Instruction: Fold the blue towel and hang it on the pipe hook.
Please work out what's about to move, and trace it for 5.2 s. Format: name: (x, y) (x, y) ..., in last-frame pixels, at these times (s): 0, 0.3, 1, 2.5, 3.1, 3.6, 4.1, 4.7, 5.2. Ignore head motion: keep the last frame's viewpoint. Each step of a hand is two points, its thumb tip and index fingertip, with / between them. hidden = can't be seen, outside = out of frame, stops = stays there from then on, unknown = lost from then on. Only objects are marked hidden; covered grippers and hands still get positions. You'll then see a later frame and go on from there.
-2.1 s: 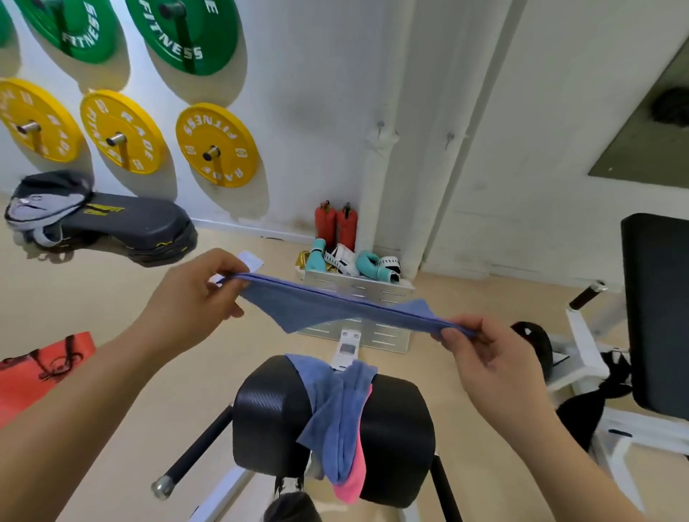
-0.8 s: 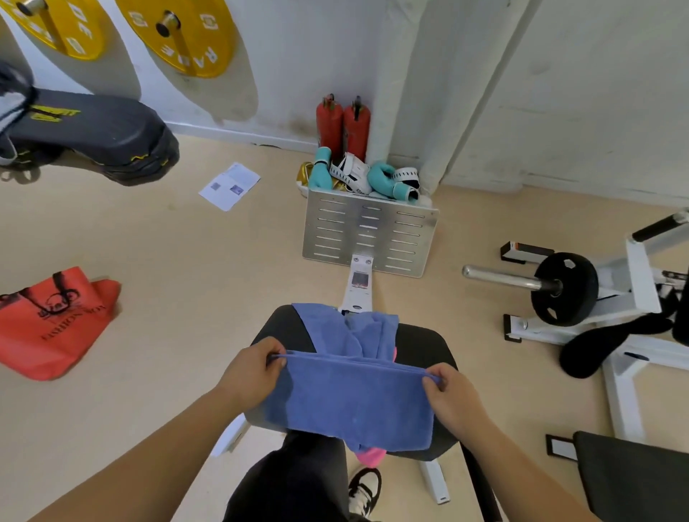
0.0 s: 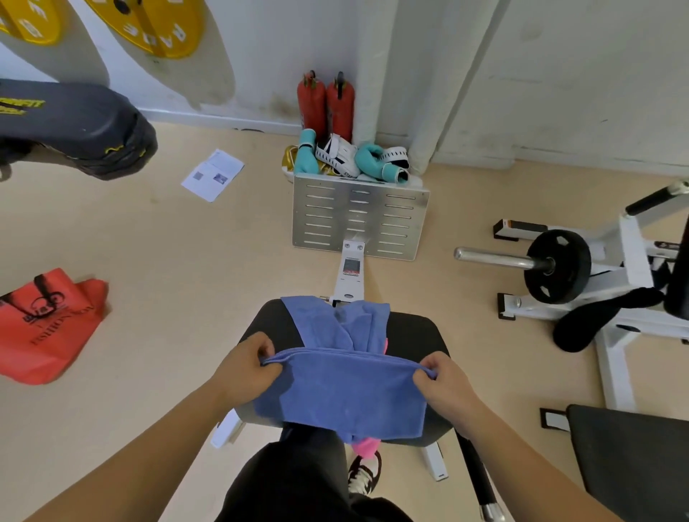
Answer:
blue towel: (347, 393) (329, 401) (245, 375) (260, 362) (285, 355) (284, 362) (197, 482) outside outside
left hand: (272, 365)/(268, 364) (246, 365)/(251, 375) (184, 337)/(176, 350) (240, 360)/(230, 351) (284, 366)/(289, 344) (287, 375)/(271, 367) (179, 503)/(190, 483) outside outside
right hand: (418, 372)/(419, 374) (411, 373)/(410, 377) (312, 372)/(313, 368) (263, 401)/(279, 359) (298, 354)/(301, 345) (291, 361)/(311, 336) (178, 511)/(210, 435) outside outside

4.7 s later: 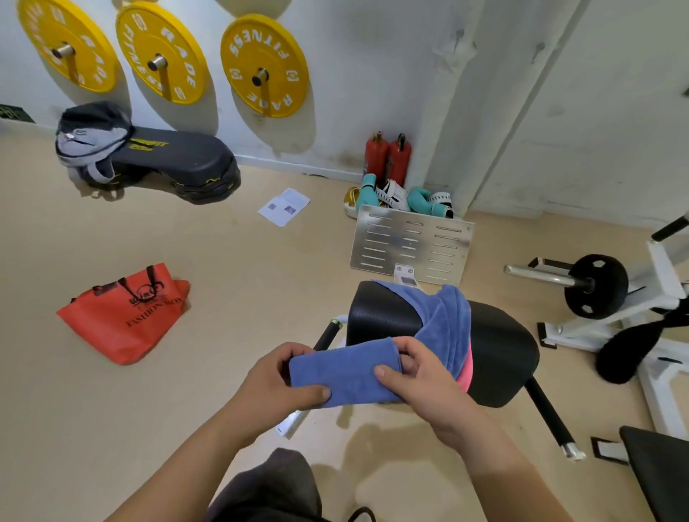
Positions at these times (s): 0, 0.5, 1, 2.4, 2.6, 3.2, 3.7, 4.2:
blue towel: (344, 373) (165, 271) (220, 164) outside outside outside outside outside
left hand: (325, 395)/(319, 365) (141, 285)/(131, 261) (199, 173)/(197, 162) outside outside outside outside outside
right hand: (377, 372)/(379, 352) (199, 263)/(196, 256) (245, 169)/(238, 145) outside outside outside outside outside

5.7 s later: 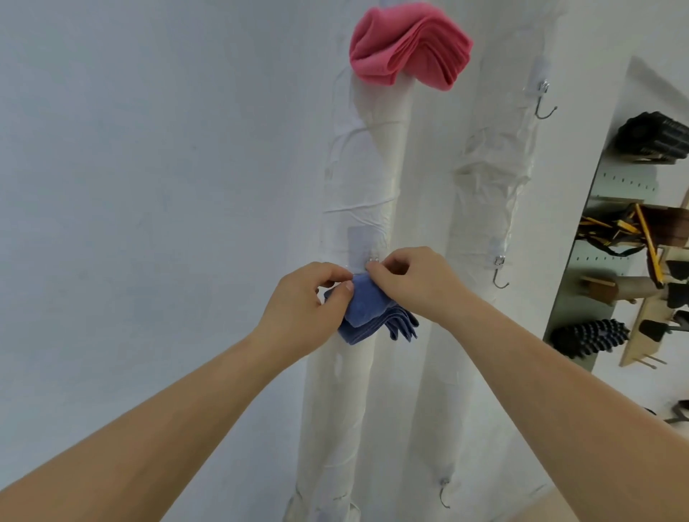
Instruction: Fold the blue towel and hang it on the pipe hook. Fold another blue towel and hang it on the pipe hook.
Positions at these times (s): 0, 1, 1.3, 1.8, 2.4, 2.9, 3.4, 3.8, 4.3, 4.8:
left hand: (345, 283)/(358, 281) outside unknown
right hand: (372, 263)/(379, 283) outside unknown

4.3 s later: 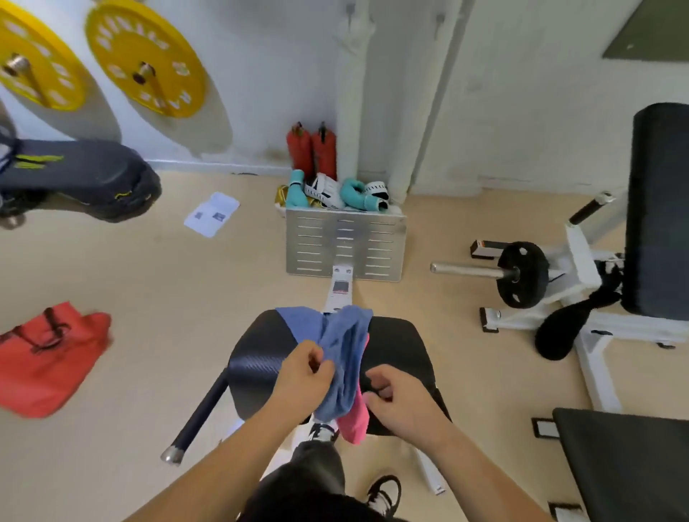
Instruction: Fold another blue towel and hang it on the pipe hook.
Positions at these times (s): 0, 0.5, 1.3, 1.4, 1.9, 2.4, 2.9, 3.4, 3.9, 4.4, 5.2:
blue towel: (336, 350) (308, 315) (300, 222) (298, 209) (317, 248) (319, 381) (313, 443) (327, 382) (331, 364) (334, 386) (324, 367)
left hand: (326, 360)/(320, 365) (299, 303)/(314, 293) (220, 103)/(232, 104) (215, 88)/(224, 92) (168, 199)/(194, 195) (163, 416)/(181, 430) (167, 518)/outside (234, 359)/(242, 365) (271, 292)/(269, 298) (290, 317)/(290, 318) (265, 305)/(262, 298)
right hand: (366, 395)/(363, 383) (327, 321)/(314, 299) (337, 187)/(351, 181) (340, 171)/(353, 166) (354, 213)/(337, 214) (390, 413)/(369, 418) (391, 504)/(374, 504) (384, 363)/(376, 375) (376, 303)/(373, 313) (362, 314)/(367, 318) (371, 318)/(375, 311)

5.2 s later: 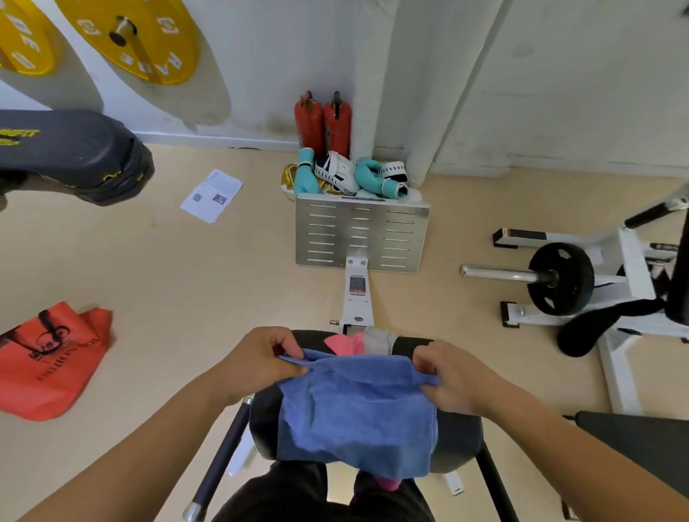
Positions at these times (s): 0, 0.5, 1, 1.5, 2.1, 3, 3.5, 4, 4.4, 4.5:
blue towel: (358, 414) (368, 379) (339, 358) (346, 359) (357, 309) (350, 488) (343, 432) (345, 420) (349, 430) (352, 435)
left hand: (298, 371)/(295, 366) (273, 348)/(252, 357) (261, 320)/(269, 330) (241, 339)/(249, 348) (245, 298)/(260, 272) (249, 499)/(253, 511) (267, 392)/(270, 397) (285, 394)/(279, 384) (281, 404)/(278, 415) (282, 402)/(278, 409)
right hand: (425, 385)/(431, 379) (455, 384)/(447, 381) (440, 372)/(443, 380) (451, 358)/(446, 361) (479, 309)/(483, 288) outside (412, 404)/(410, 408) (405, 393)/(411, 387) (416, 405)/(420, 405) (420, 410)/(426, 410)

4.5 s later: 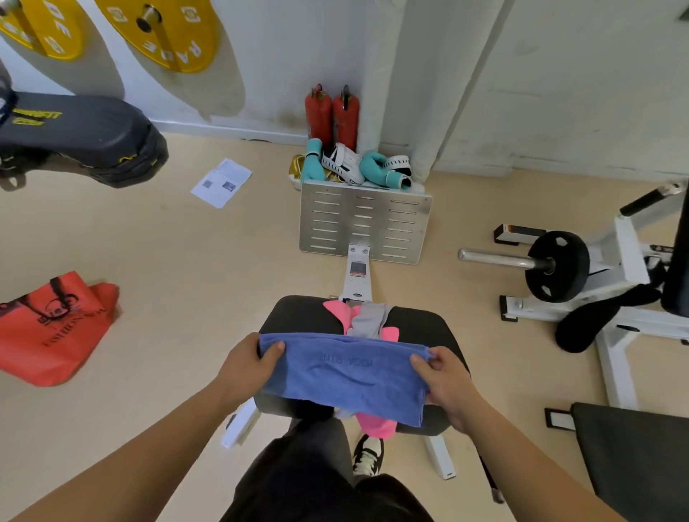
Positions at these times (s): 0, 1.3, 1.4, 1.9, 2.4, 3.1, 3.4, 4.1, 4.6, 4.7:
blue towel: (344, 376) (284, 352) (302, 359) (287, 360) (299, 334) (295, 414) (263, 504) outside outside (8, 186)
left hand: (280, 341)/(275, 349) (321, 355)/(311, 364) (289, 347)/(288, 348) (276, 348)/(265, 342) (296, 369)/(303, 355) (289, 428)/(293, 402) outside/(251, 492) outside outside outside
right hand: (411, 355)/(417, 358) (327, 347)/(326, 353) (318, 344)/(324, 354) (303, 359)/(305, 349) (307, 322)/(303, 335) (312, 425)/(305, 380) (286, 494)/(289, 466) outside outside/(5, 205) (19, 168)/(43, 175)

